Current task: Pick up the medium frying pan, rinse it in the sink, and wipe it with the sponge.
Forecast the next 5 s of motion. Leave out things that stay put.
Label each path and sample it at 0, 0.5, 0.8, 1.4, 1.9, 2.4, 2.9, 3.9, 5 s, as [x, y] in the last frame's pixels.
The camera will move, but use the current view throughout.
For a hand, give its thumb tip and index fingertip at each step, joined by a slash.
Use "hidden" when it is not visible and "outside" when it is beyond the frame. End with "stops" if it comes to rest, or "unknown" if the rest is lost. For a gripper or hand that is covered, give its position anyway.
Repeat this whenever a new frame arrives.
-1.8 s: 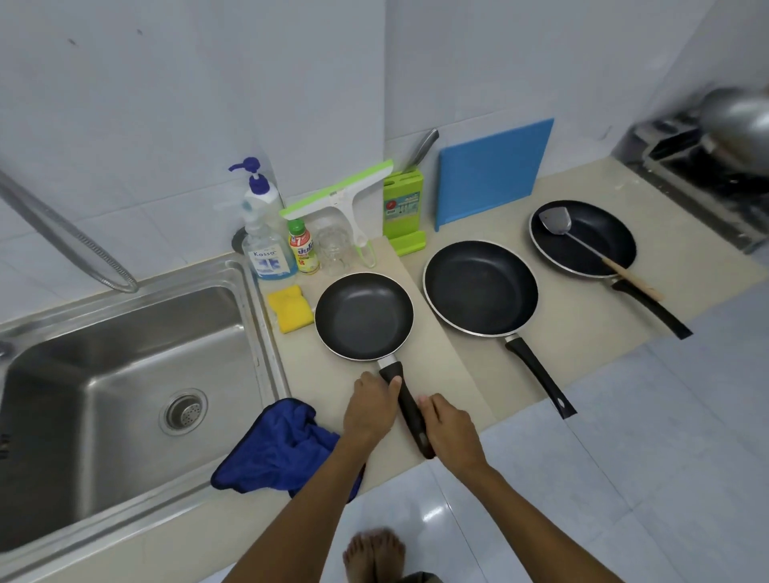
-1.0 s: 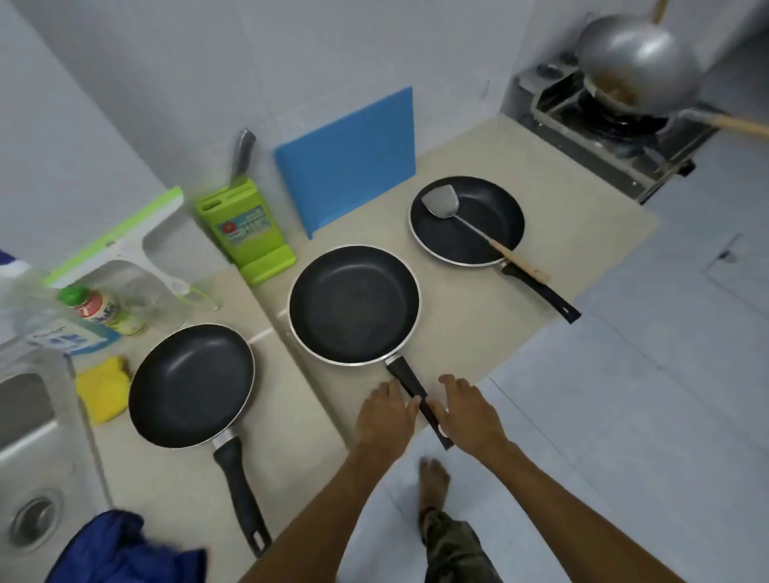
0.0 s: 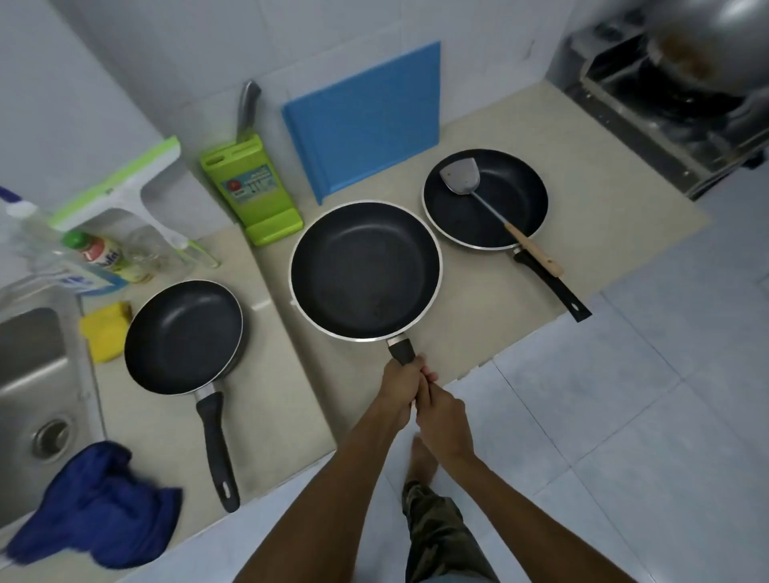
medium black frying pan: [365, 272] [284, 312] [76, 390] outside outside outside outside outside outside
left hand: [422, 358]/[425, 368] [345, 464]/[348, 475] [160, 552]/[167, 567] outside outside outside outside outside outside
right hand: [420, 386]/[416, 402] [335, 513]/[319, 550] outside outside/[13, 524] outside outside outside outside outside

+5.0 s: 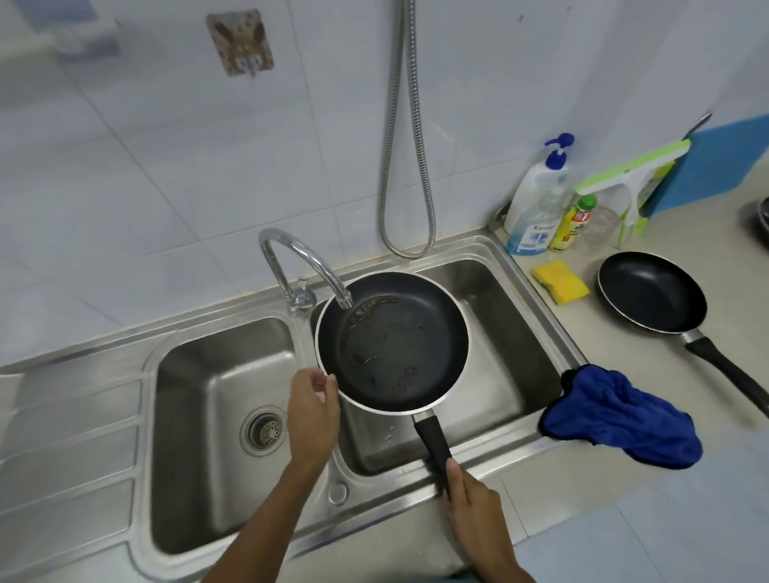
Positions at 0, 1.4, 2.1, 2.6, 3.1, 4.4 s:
medium black frying pan: [393, 343] [396, 348] [399, 344] [386, 338] [405, 327] [433, 331]
yellow sponge: [560, 282] [560, 282] [560, 282] [560, 282] [560, 282] [366, 328]
left hand: [329, 373]/[326, 376] [301, 316]/[313, 303] [313, 300]/[304, 301] [450, 413]/[448, 441] [458, 401]/[453, 439] [471, 433]/[471, 456]
right hand: [452, 461]/[440, 497] [460, 460]/[445, 486] [453, 462]/[441, 487] [443, 452]/[422, 447] [473, 441]/[491, 451] [377, 335]/[372, 324]

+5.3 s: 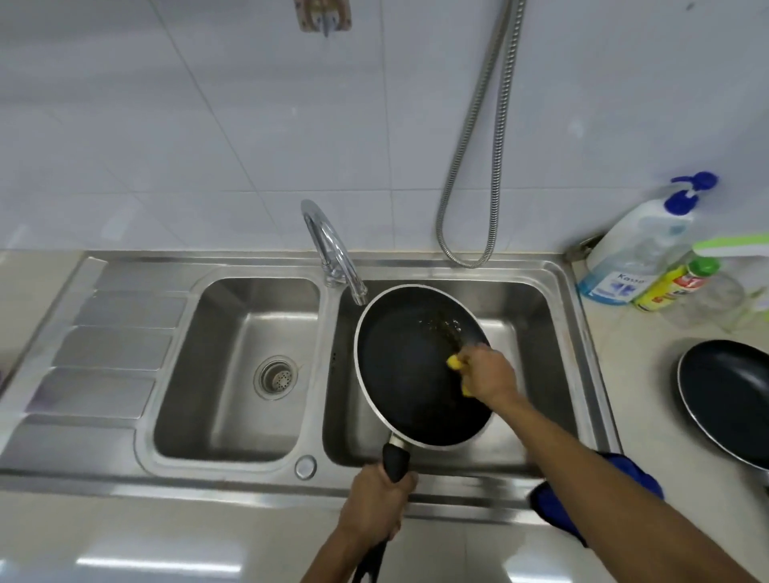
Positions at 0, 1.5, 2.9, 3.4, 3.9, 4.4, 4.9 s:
medium black frying pan: [423, 367] [449, 365] [417, 347] [445, 375] [445, 365] [434, 355] [437, 369]
yellow sponge: [459, 368] [422, 297] [445, 411] [422, 325] [383, 384] [422, 394] [427, 320]
left hand: [415, 477]/[401, 497] [425, 478]/[410, 497] [384, 438]/[373, 441] [415, 481]/[397, 494] [421, 479]/[407, 493] [424, 468]/[411, 481] [426, 488]/[411, 499]
right hand: [467, 375]/[457, 364] [425, 294]/[432, 293] [448, 412]/[437, 401] [423, 324]/[422, 319] [395, 381]/[385, 382] [430, 406]/[423, 396] [441, 345]/[429, 314]

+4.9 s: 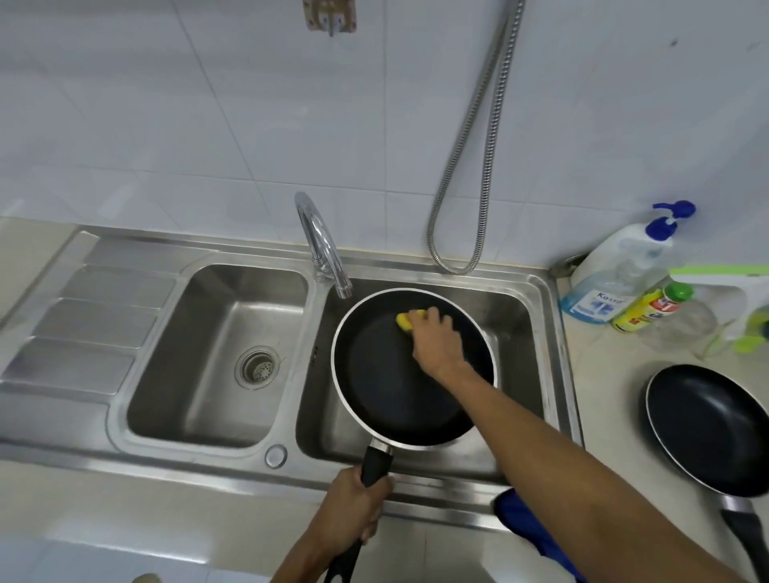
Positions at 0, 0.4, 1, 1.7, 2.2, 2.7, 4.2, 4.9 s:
medium black frying pan: [413, 368] [408, 363] [420, 366] [403, 363] [403, 364] [403, 357] [373, 372] [380, 365]
yellow sponge: [408, 320] [377, 399] [393, 396] [431, 393] [583, 347] [590, 358] stops
left hand: [391, 483]/[374, 493] [388, 477]/[375, 487] [399, 477]/[381, 487] [385, 468]/[372, 483] [399, 467]/[384, 486] [378, 411]/[407, 468] [329, 271]/[333, 263] [322, 301]/[326, 275]
right hand: [421, 346]/[412, 316] [391, 409]/[379, 391] [413, 404]/[394, 386] [445, 397]/[426, 383] [577, 366]/[583, 344] [415, 417]/[397, 464] [353, 465]/[360, 491] [361, 453]/[368, 485]

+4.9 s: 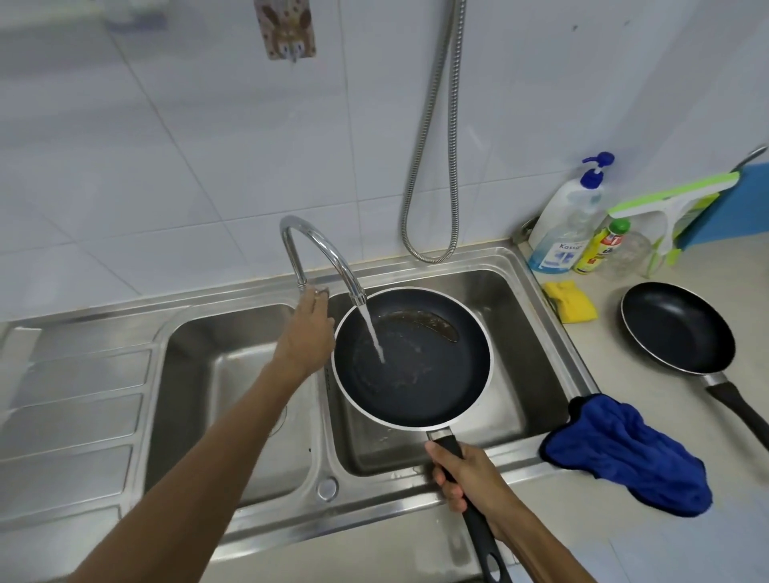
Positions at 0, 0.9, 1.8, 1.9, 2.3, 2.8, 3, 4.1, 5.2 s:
medium black frying pan: [412, 358] [420, 351] [415, 339] [410, 345] [416, 356] [418, 361] [418, 361] [407, 367] [427, 362]
left hand: [329, 320]/[324, 294] [417, 391]/[409, 364] [381, 373]/[361, 377] [377, 376]/[353, 383] [361, 361]/[340, 373] [437, 432]/[427, 430] [436, 417]/[421, 418] [319, 300]/[312, 276] [316, 282]/[291, 259]
right hand: [424, 444]/[440, 471] [430, 441]/[442, 469] [425, 430]/[438, 450] [425, 435]/[439, 457] [435, 445]/[451, 468] [438, 448]/[452, 472] [443, 447]/[455, 469] [415, 451]/[424, 473] [448, 447]/[454, 452]

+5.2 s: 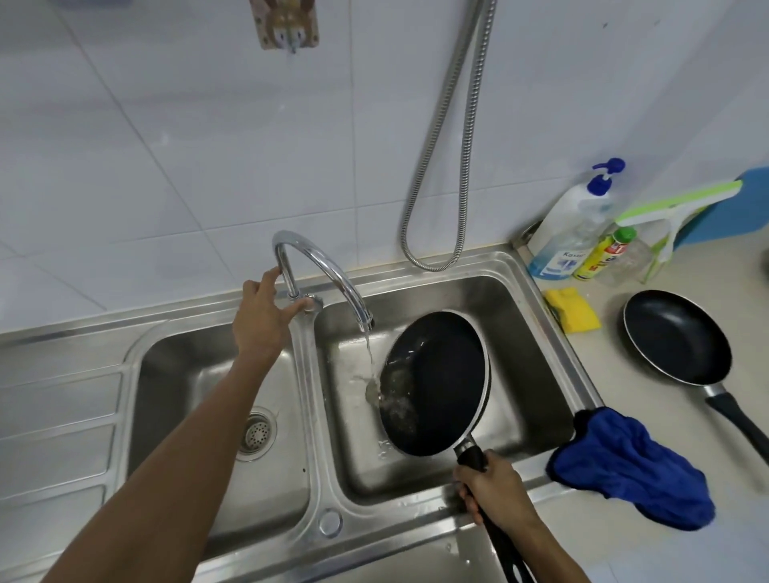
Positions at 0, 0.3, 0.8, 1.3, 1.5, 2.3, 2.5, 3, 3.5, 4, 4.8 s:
medium black frying pan: [434, 383] [437, 375] [448, 371] [442, 366] [435, 370] [469, 386] [474, 399] [471, 370] [479, 404] [460, 400] [459, 374]
blue cloth: [632, 466] [632, 466] [632, 466] [632, 466] [632, 466] [632, 466] [632, 466] [625, 461] [636, 466] [510, 377] [461, 358]
left hand: [312, 298]/[282, 271] [314, 290]/[282, 274] [318, 294]/[286, 290] [437, 426]/[438, 459] [451, 430]/[477, 471] [520, 456]/[516, 476] [526, 472]/[513, 482] [494, 435]/[497, 463] [516, 505]/[499, 495] [488, 507]/[484, 483] [457, 495]/[452, 446]
right hand: [461, 477]/[467, 481] [468, 467]/[476, 469] [488, 468]/[501, 465] [486, 464]/[502, 457] [468, 464]/[481, 474] [567, 450]/[550, 484] [624, 465]/[624, 433] [631, 480]/[621, 443] [642, 421]/[623, 415] [516, 333]/[497, 316] [464, 365]/[466, 348]

